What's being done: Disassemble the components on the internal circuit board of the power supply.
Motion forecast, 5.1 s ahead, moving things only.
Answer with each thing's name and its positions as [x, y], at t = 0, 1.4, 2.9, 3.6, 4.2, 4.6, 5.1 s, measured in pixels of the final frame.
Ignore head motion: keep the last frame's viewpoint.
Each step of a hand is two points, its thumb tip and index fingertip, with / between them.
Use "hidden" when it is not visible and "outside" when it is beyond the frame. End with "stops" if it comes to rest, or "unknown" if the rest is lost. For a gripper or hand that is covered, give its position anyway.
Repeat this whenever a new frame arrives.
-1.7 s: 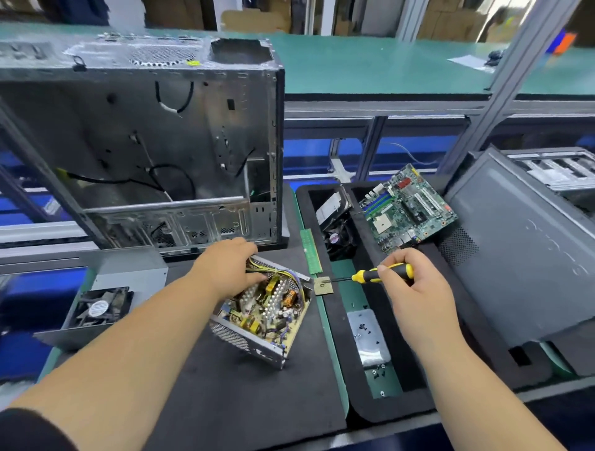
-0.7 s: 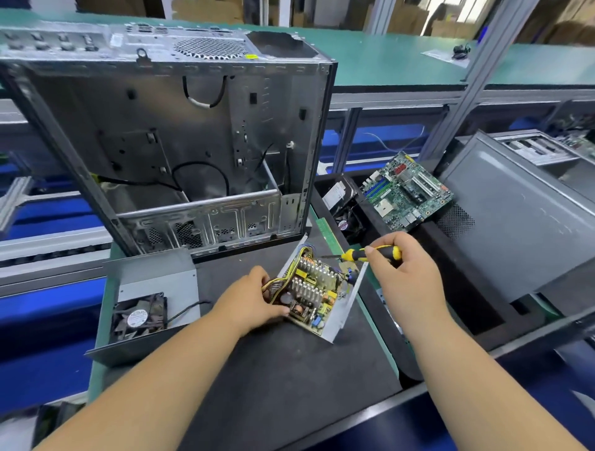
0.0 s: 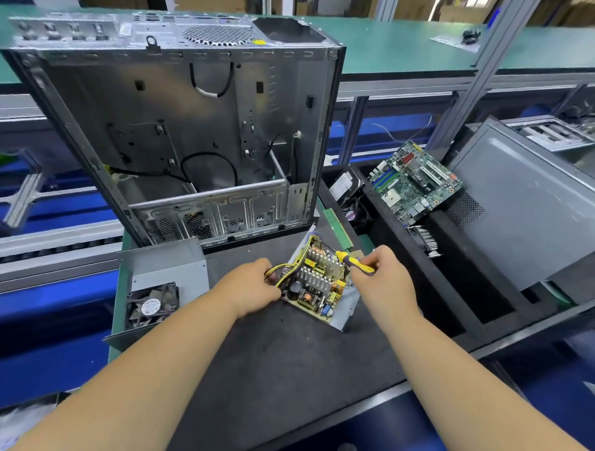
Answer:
yellow and black screwdriver: [348, 259] [359, 274] [347, 286] [336, 303] [338, 304] [333, 308] [333, 306]
power supply circuit board with wires: [316, 281] [339, 282] [373, 324] stops
perforated metal power supply tray: [322, 288] [335, 296] [333, 298] [324, 299] [322, 300] [318, 300] [316, 299]
left hand: [274, 291]/[272, 283] [292, 280]/[319, 218] [271, 305]/[271, 250] [315, 325]/[294, 290] stops
right hand: [355, 268]/[363, 267] [367, 290]/[362, 274] [345, 281]/[356, 282] [334, 300]/[342, 297] [336, 301]/[343, 297] [333, 307]/[334, 301] [333, 305]/[333, 298]

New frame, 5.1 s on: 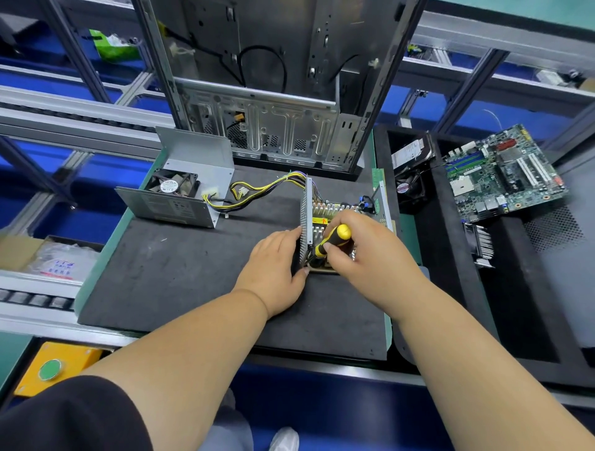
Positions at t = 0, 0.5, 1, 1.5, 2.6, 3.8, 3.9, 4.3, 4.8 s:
right hand: [327, 244]/[329, 237] [324, 236]/[332, 236] [319, 234]/[320, 229] [322, 235]/[325, 229] [322, 223]/[327, 223] [314, 215]/[327, 222] [318, 219]/[324, 216] [315, 215]/[328, 226] [317, 224]/[328, 225]

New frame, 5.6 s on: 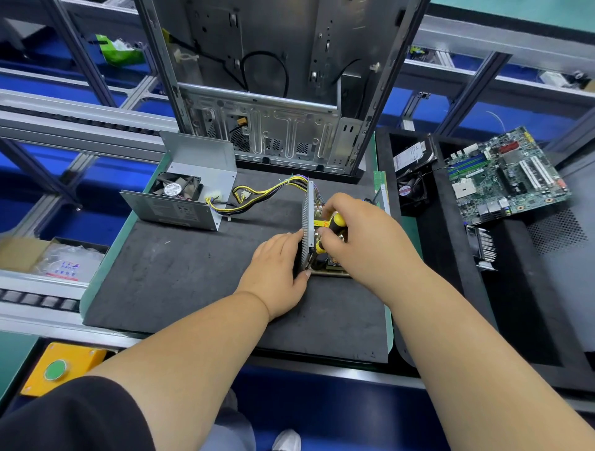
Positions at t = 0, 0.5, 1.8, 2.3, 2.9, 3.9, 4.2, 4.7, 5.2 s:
yellow and black screwdriver: [324, 242] [324, 246] [323, 244] [323, 247] [322, 249] [404, 216] [435, 177] [494, 182] [508, 252]
perforated metal power supply tray: [311, 234] [310, 234] [311, 233] [312, 234] [312, 234] [349, 243] [362, 243] stops
left hand: [308, 268]/[303, 228] [307, 267]/[303, 228] [307, 268]/[304, 228] [308, 267]/[302, 226] [307, 268]/[304, 227] [312, 236]/[310, 198] [355, 209]/[356, 185] [397, 187]/[409, 197] [474, 265]/[469, 268]
right hand: [320, 227]/[323, 218] [319, 226]/[327, 221] [325, 236]/[324, 221] [328, 239]/[326, 226] [324, 235]/[327, 222] [421, 212]/[424, 210] [457, 177]/[463, 172] [515, 194]/[515, 197] [501, 271]/[506, 262]

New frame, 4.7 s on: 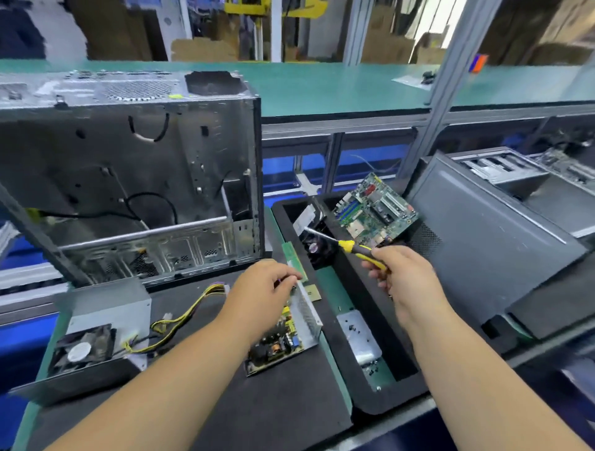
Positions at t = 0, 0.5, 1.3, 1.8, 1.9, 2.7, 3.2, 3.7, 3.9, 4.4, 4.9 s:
yellow and black screwdriver: [354, 249] [395, 280] [390, 302] [383, 302] stops
power supply circuit board with wires: [279, 338] [279, 338] [279, 338] [279, 338] [279, 338] [267, 323] [270, 312] [249, 281] [237, 283] [225, 287] [241, 289]
perforated metal power supply tray: [293, 333] [293, 333] [293, 333] [280, 327] [273, 327] [275, 333] [278, 333] [276, 335] [275, 343] [283, 362] [278, 370]
left hand: [293, 273]/[305, 276] [379, 302]/[377, 305] [368, 286]/[367, 280] [243, 299]/[244, 295] [219, 310]/[216, 313] [234, 295]/[220, 277] [227, 294]/[222, 279] [228, 305]/[223, 292] [232, 314]/[229, 301] [248, 359]/[236, 320] [177, 319]/[162, 283]
right hand: [372, 250]/[372, 254] [399, 296]/[400, 287] [389, 306]/[397, 298] [313, 292]/[310, 281] [288, 302]/[285, 287] [271, 320]/[253, 293] [281, 315]/[267, 282] [263, 286]/[259, 259] [252, 287]/[243, 256] [224, 280]/[228, 254] [235, 282]/[227, 256]

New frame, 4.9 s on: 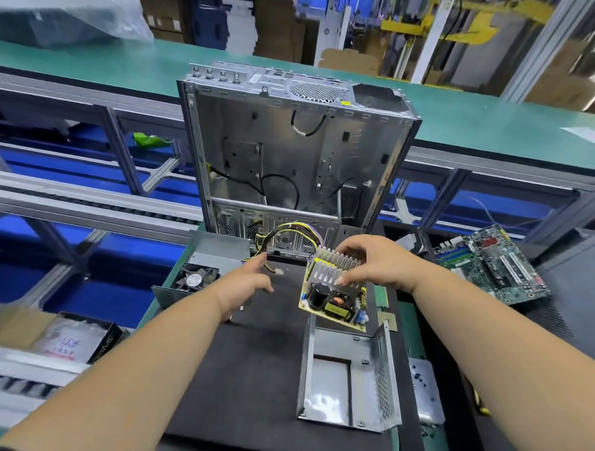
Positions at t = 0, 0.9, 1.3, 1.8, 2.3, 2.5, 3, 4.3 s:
power supply circuit board with wires: [336, 288] [333, 274] [303, 271] [274, 277] [270, 282] [276, 282] [289, 284] [295, 288]
left hand: [274, 290]/[268, 255] [285, 257]/[277, 260] [266, 228]/[269, 219] [250, 240]/[259, 230] [249, 253]/[261, 243] [252, 261]/[268, 247] [274, 283]/[274, 267] [331, 325]/[316, 317]
right hand: [335, 280]/[333, 254] [331, 265]/[333, 240] [301, 259]/[328, 254] [272, 270]/[301, 266] [268, 272]/[296, 271] [273, 271]/[304, 272] [313, 283]/[321, 293] [384, 321]/[389, 320]

